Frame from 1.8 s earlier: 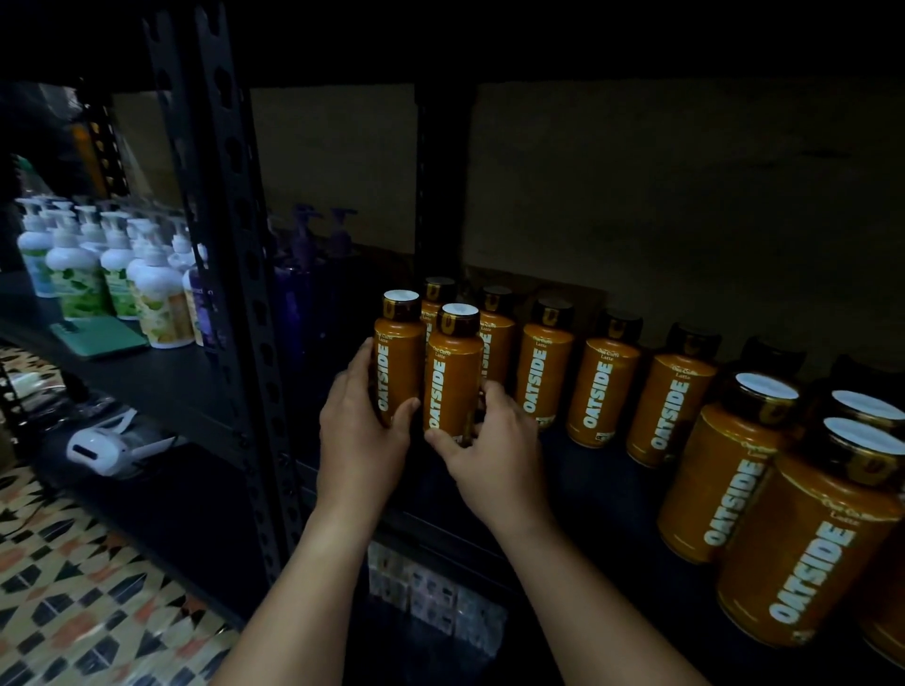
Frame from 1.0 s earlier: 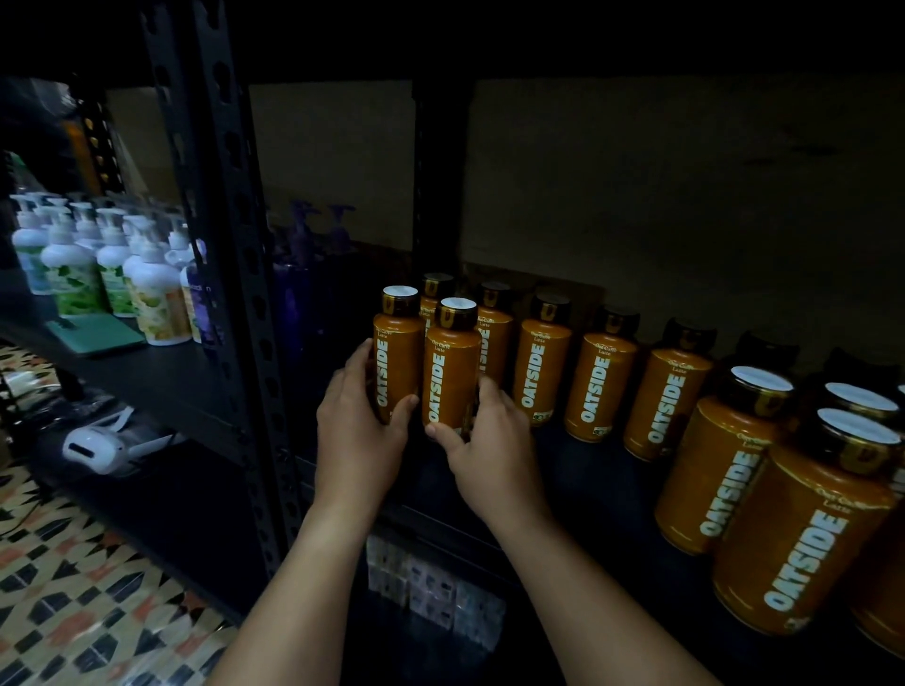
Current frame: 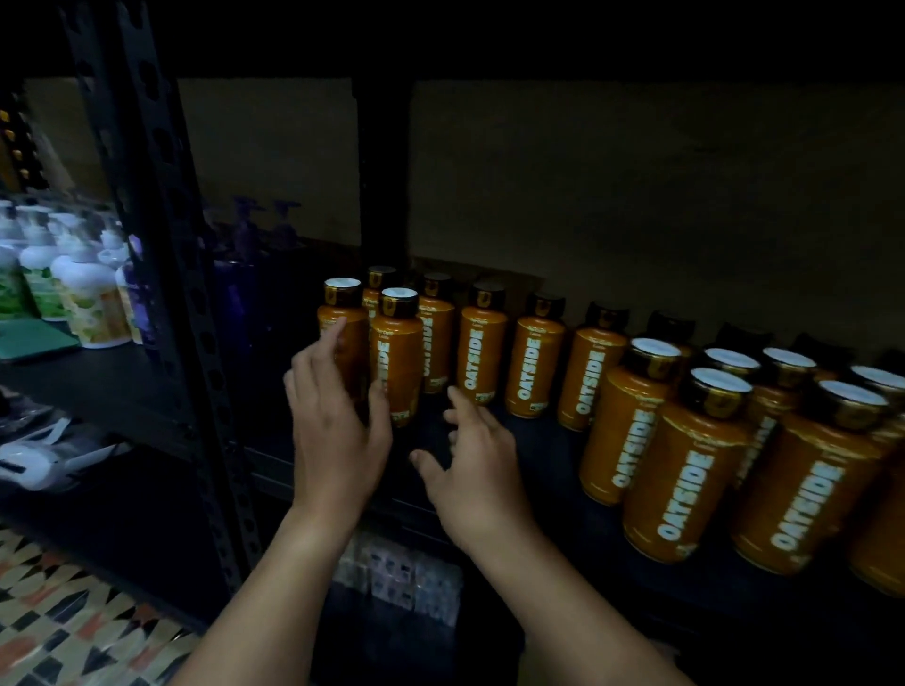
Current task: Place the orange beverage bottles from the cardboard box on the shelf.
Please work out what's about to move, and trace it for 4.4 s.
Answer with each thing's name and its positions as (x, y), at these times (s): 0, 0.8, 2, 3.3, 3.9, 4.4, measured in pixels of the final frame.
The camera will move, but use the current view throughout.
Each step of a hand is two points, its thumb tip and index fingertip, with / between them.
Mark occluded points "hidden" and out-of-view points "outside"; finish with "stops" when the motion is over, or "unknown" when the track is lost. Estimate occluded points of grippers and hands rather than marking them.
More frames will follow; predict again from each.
orange Oatside bottle: (628, 423) (627, 420) (467, 368) stops
orange Oatside bottle: (686, 470) (688, 463) (532, 383) (522, 377) stops
left hand: (375, 386)/(338, 323) (644, 438)/(617, 364) (479, 404)/(443, 354) (476, 403)/(441, 355) (475, 403)/(426, 353) (581, 420)/(577, 409)
right hand: (416, 444)/(453, 370) (668, 485)/(761, 398) (504, 428)/(569, 342) (495, 430)/(561, 350) (492, 426)/(565, 349) (629, 491)/(638, 465)

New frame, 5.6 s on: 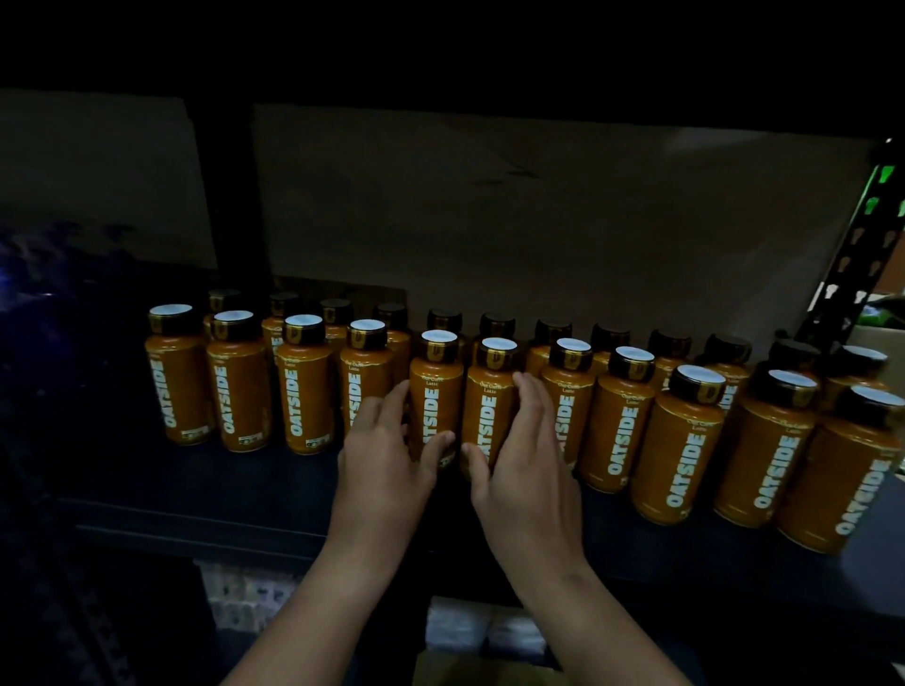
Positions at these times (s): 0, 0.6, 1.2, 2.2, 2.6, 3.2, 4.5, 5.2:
orange Oatside bottle: (566, 403) (566, 403) (566, 403) (566, 403) (567, 423) (569, 415) stops
orange Oatside bottle: (618, 421) (618, 421) (618, 421) (618, 421) (618, 421) (618, 421) (740, 461) (739, 447)
orange Oatside bottle: (679, 446) (679, 446) (679, 446) (679, 446) (669, 458) (677, 453) (822, 464) (822, 464)
orange Oatside bottle: (765, 450) (765, 450) (765, 450) (765, 450) (765, 450) (765, 450) outside (903, 477)
left hand: (447, 433)/(410, 374) (444, 432)/(405, 374) (441, 430)/(402, 373) (470, 416)/(444, 374) (611, 364)/(601, 332) (602, 361)/(609, 329) (803, 411)/(807, 374) (564, 554)/(557, 524)
right hand: (464, 444)/(519, 372) (469, 434)/(485, 369) (471, 431)/(491, 365) (542, 442)/(560, 389) (622, 378)/(636, 330) (616, 392)/(651, 309) (802, 437)/(828, 370) (593, 487)/(617, 417)

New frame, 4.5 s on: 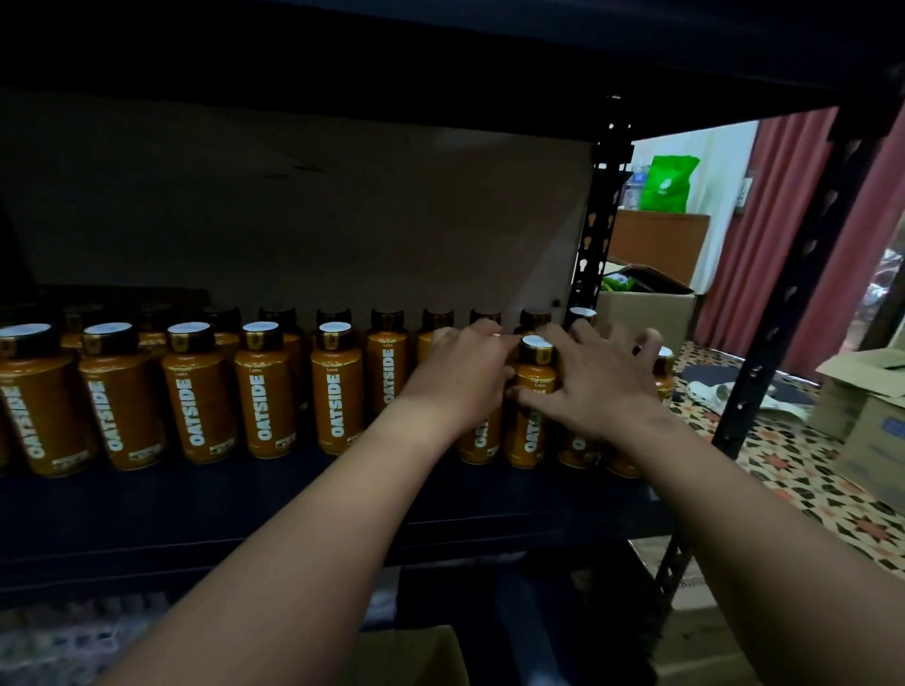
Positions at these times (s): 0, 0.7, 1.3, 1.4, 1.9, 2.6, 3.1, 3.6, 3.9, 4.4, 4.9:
orange Oatside bottle: (481, 410) (486, 399) (486, 399) (486, 399) (486, 399) (486, 393) (418, 387) (398, 383) (390, 382) stops
orange Oatside bottle: (530, 403) (530, 403) (530, 403) (530, 403) (530, 403) (534, 392) (495, 395) (449, 385) (445, 382) stops
left hand: (510, 362)/(520, 333) (309, 517)/(322, 493) (271, 521)/(286, 484) (273, 523)/(285, 484) (305, 491)/(313, 472) (503, 399)/(467, 336) (433, 391)/(393, 339) (412, 400)/(367, 348) (404, 399)/(357, 351) (399, 399)/(356, 360) (400, 397)/(356, 358)
right hand: (510, 383)/(538, 328) (353, 453)/(379, 389) (310, 444)/(343, 407) (309, 443)/(343, 406) (333, 447)/(368, 395) (513, 410)/(556, 348) (483, 408)/(520, 350) (440, 400)/(476, 345) (426, 426)/(468, 346) stops

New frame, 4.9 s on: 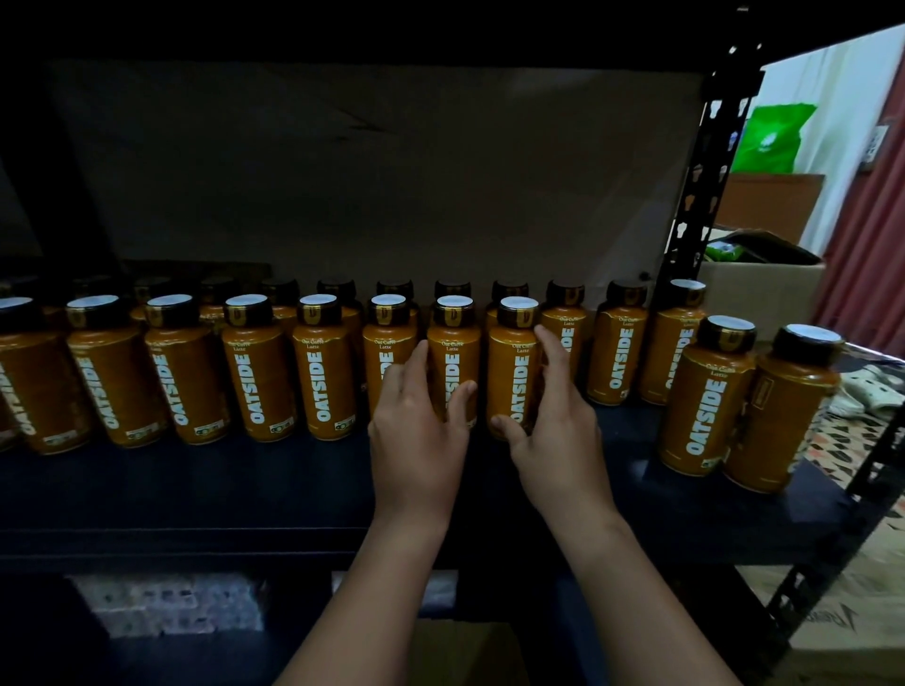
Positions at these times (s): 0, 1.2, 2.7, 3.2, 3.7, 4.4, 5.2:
orange Oatside bottle: (707, 396) (707, 396) (577, 367) stops
orange Oatside bottle: (782, 410) (782, 410) (642, 368) (636, 364) (636, 362) (642, 364) (642, 384)
left hand: (467, 380)/(420, 335) (488, 390)/(473, 351) (598, 401)/(547, 339) (600, 400)/(548, 347) (598, 403)/(550, 351) (577, 409)/(554, 375) (535, 313)/(533, 277)
right hand: (495, 420)/(543, 324) (523, 418)/(573, 337) (631, 416)/(688, 345) (622, 410)/(683, 340) (620, 408)/(682, 337) (619, 405)/(688, 336) (589, 322)/(597, 266)

